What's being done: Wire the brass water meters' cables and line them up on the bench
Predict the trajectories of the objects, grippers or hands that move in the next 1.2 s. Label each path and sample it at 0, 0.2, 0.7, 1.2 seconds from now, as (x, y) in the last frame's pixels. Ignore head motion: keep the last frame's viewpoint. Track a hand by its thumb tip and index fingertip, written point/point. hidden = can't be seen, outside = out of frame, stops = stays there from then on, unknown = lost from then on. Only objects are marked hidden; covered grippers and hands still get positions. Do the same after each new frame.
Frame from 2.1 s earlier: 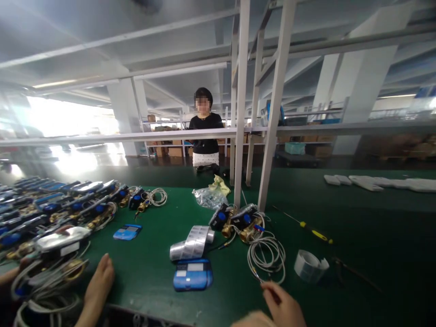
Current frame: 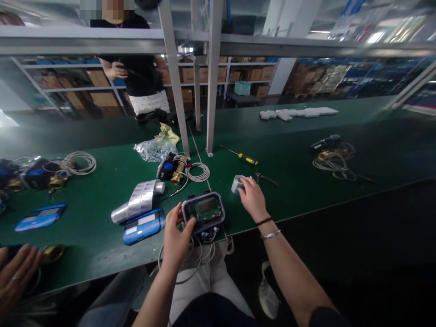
white label roll: (239, 185) (234, 183) (208, 236) (194, 240)
left hand: (191, 218)/(181, 203) (182, 226)/(175, 212) (201, 244)/(203, 232) (189, 254)/(192, 240)
right hand: (242, 188)/(239, 183) (239, 190)/(238, 189) (229, 251)/(225, 240) (210, 244)/(208, 225)

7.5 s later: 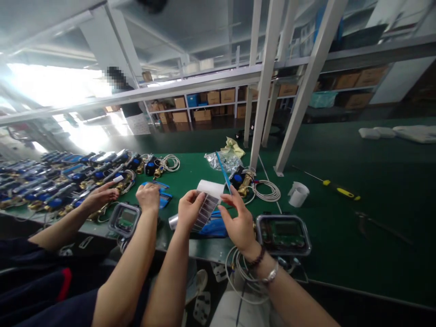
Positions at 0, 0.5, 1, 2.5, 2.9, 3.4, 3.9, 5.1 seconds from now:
blue meter faceplate: (223, 173) (212, 178) (211, 185) (293, 246) (291, 246) (291, 247) (277, 243) (286, 239)
silver label strip: (203, 206) (201, 211) (200, 205) (189, 215) stops
left hand: (204, 194)/(204, 196) (202, 193)/(202, 197) (197, 186)/(198, 186) (259, 243)/(244, 220) (256, 244)/(243, 220) (255, 245)/(244, 224) (252, 244)/(252, 249) (267, 253)/(255, 214)
right hand: (221, 206)/(226, 189) (216, 202)/(219, 191) (216, 205)/(218, 199) (347, 237)/(300, 210) (344, 236)/(297, 210) (345, 237)/(296, 211) (295, 255)/(291, 237) (310, 241)/(304, 233)

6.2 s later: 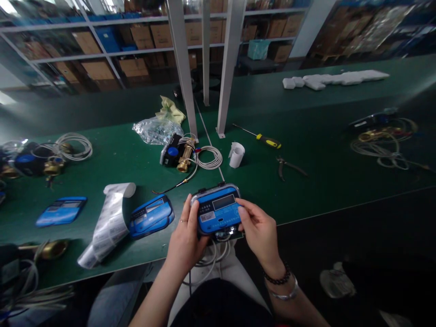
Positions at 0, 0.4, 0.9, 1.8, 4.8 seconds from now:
brass water meter with cable: (218, 211) (217, 212) (218, 211) (217, 210) (21, 199)
blue meter faceplate: (219, 211) (216, 209) (218, 207) (217, 204) (23, 193)
left hand: (200, 231)/(196, 201) (212, 233)/(194, 198) (211, 221)/(192, 197) (197, 190)/(199, 187) (9, 181)/(19, 192)
right hand: (240, 208)/(234, 202) (237, 205)/(227, 186) (226, 211)/(233, 183) (224, 203)/(226, 187) unknown

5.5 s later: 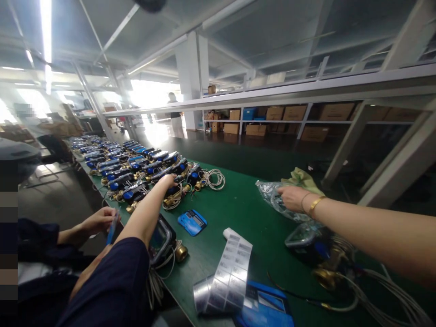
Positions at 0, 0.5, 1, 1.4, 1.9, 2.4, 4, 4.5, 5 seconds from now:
brass water meter with cable: (174, 187) (179, 166) stops
brass water meter with cable: (315, 249) (315, 249) (315, 249) (316, 244) (332, 288) outside outside stops
blue meter faceplate: (264, 306) (264, 306) (264, 306) (264, 306) (264, 306) (264, 306) hidden hidden outside
left hand: (175, 184)/(175, 179) (269, 242)/(279, 227) outside outside outside outside unknown

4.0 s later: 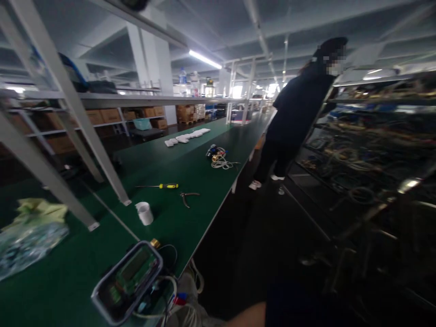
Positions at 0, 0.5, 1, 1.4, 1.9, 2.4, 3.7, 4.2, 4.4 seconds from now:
blue meter faceplate: hidden hidden (177, 326) outside (180, 309) (175, 300) (96, 324) outside (5, 304)

